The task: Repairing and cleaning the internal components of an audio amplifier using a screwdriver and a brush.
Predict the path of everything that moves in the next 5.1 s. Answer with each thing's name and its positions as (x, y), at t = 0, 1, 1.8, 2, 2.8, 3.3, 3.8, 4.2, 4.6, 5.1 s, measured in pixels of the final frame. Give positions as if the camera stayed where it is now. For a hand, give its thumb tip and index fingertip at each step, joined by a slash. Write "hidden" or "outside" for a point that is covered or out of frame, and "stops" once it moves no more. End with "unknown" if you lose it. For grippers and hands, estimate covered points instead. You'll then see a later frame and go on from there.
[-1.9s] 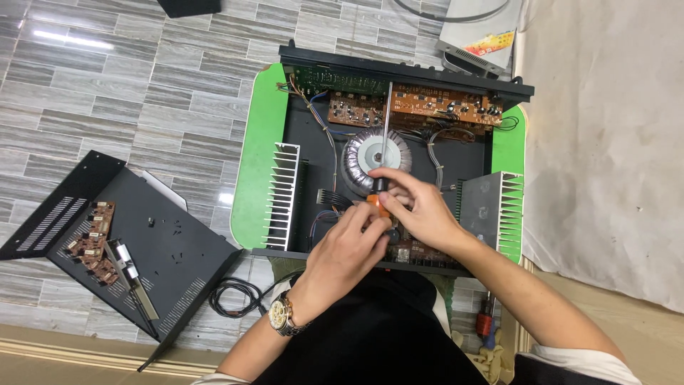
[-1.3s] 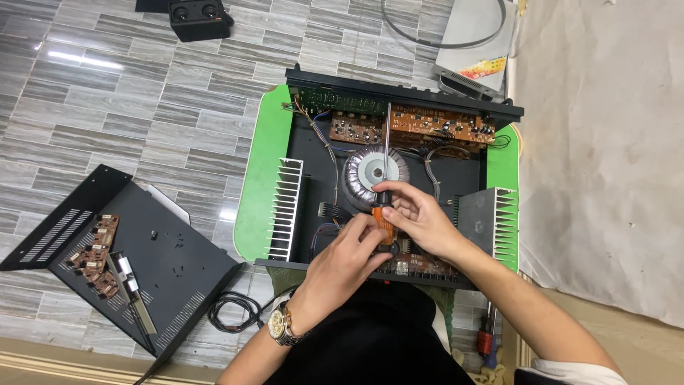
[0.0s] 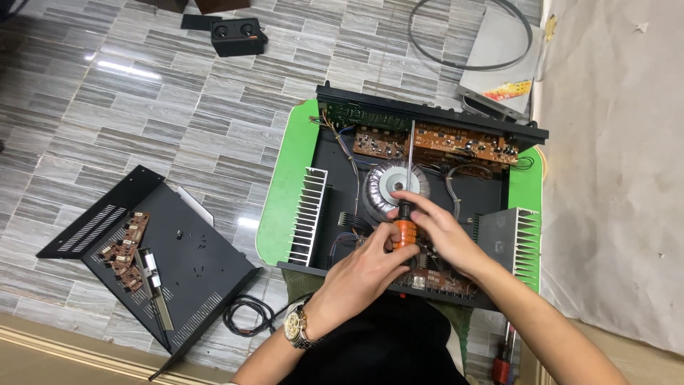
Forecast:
left hand: (405, 268)/(413, 252) (403, 269)/(410, 251) (395, 271)/(423, 258) (409, 273)/(419, 257) (409, 271)/(417, 232) (406, 270)/(411, 232) (404, 272)/(404, 233) (406, 273)/(405, 229) (403, 273)/(404, 225) (412, 266)/(407, 220)
right hand: (411, 213)/(392, 194) (400, 219)/(397, 197) (406, 213)/(402, 193) (418, 208)/(398, 194) (415, 209)/(409, 190) (409, 219)/(400, 196) (415, 222)/(409, 185) (416, 225)/(405, 192) (405, 233)/(409, 197) (402, 241)/(411, 203)

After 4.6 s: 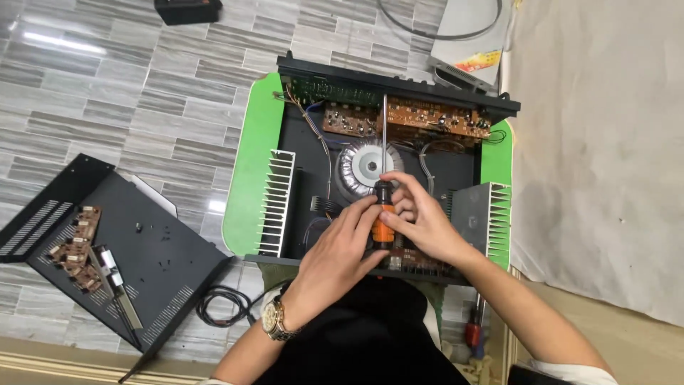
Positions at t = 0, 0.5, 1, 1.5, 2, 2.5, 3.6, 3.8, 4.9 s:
left hand: (381, 256)/(381, 207) (390, 249)/(383, 201) (383, 241)/(371, 198) (383, 242)/(371, 202) (385, 240)/(366, 203) (396, 250)/(383, 202) (403, 263)/(405, 256) (398, 262)/(400, 257) (391, 234)/(394, 223)
right hand: (382, 215)/(385, 176) (379, 223)/(387, 183) (387, 219)/(395, 181) (391, 213)/(391, 181) (387, 211)/(384, 180) (401, 207)/(389, 190) (400, 202)/(388, 185) (397, 197)/(376, 184) (390, 205)/(384, 184)

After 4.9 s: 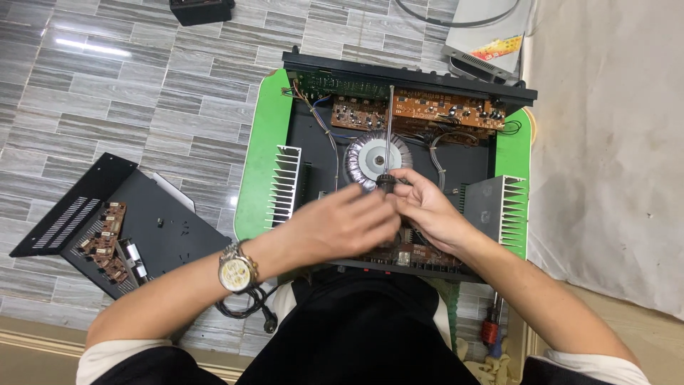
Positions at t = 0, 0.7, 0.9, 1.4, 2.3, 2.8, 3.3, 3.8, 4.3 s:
orange-handled screwdriver: (386, 183) (379, 198) (376, 202) (374, 204) (375, 204) (379, 195) (373, 196) (384, 195) (389, 186)
small dark screw: hidden hidden hidden (353, 95) hidden hidden hidden (278, 119) (278, 119)
left hand: (390, 230)/(393, 218) (355, 102)/(368, 85) (342, 102)/(353, 96) (337, 111)/(352, 84) (271, 112)/(273, 108) (272, 122)/(273, 113) (364, 235)/(359, 228) (363, 362)/(343, 342) (406, 250)/(422, 252)
right hand: (393, 200)/(387, 178) (383, 217)/(374, 196) (382, 221)/(373, 197) (380, 222)/(370, 198) (376, 225)/(367, 198) (386, 210)/(380, 187) (382, 204)/(370, 198) (388, 208)/(377, 192) (395, 196)/(382, 180)

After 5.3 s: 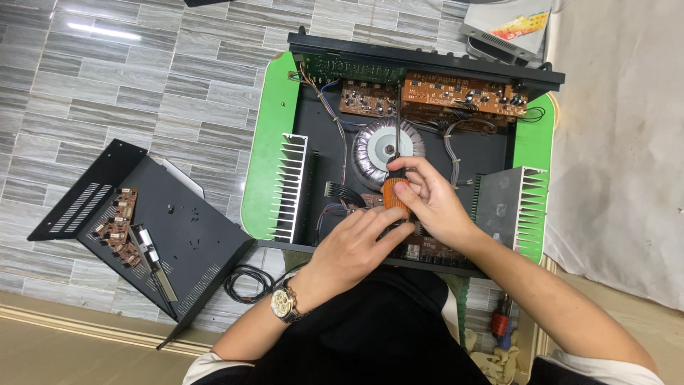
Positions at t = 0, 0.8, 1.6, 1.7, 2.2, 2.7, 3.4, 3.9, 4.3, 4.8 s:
left hand: (395, 230)/(413, 224) (396, 232)/(413, 224) (393, 233)/(416, 218) (396, 233)/(420, 220) (394, 230)/(407, 217) (396, 233)/(414, 224) (399, 236)/(415, 225) (397, 229)/(389, 211) (398, 243)/(412, 233) (392, 222)/(392, 208)
right hand: (401, 181)/(392, 164) (399, 182)/(390, 164) (395, 183)/(389, 167) (397, 183)/(390, 167) (400, 186)/(387, 162) (399, 179)/(385, 163) (397, 186)/(395, 164) (398, 190)/(379, 168) (396, 187)/(387, 160) (400, 189)/(377, 165)

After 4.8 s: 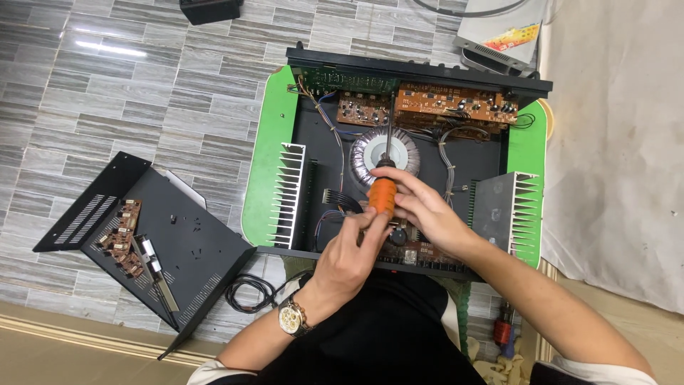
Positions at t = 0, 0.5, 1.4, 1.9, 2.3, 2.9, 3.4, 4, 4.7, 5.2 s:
orange-handled screwdriver: (386, 168) (388, 174) (392, 180) stops
left hand: (387, 227)/(387, 214) (400, 228)/(383, 203) (399, 241)/(397, 227) (397, 243)/(402, 231) (400, 228)/(398, 220) (406, 241)/(412, 227) (405, 245)/(415, 235) (413, 229)/(417, 220) (413, 230)/(413, 225) (406, 248)/(415, 239)

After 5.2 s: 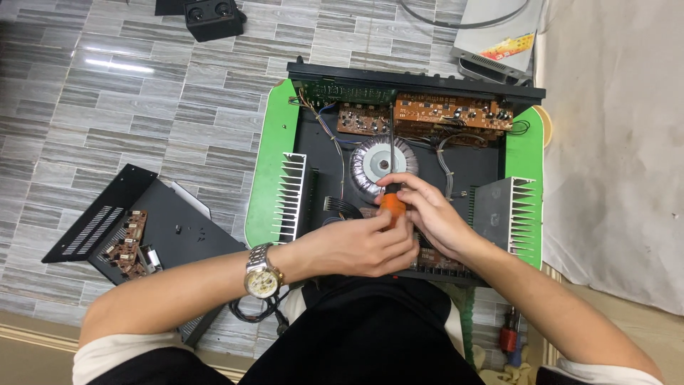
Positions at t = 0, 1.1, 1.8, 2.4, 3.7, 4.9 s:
left hand: (403, 250)/(412, 242) (406, 254)/(412, 244) (400, 246)/(401, 235) (398, 251)/(401, 237) (371, 111)/(384, 103) (386, 114)/(392, 107)

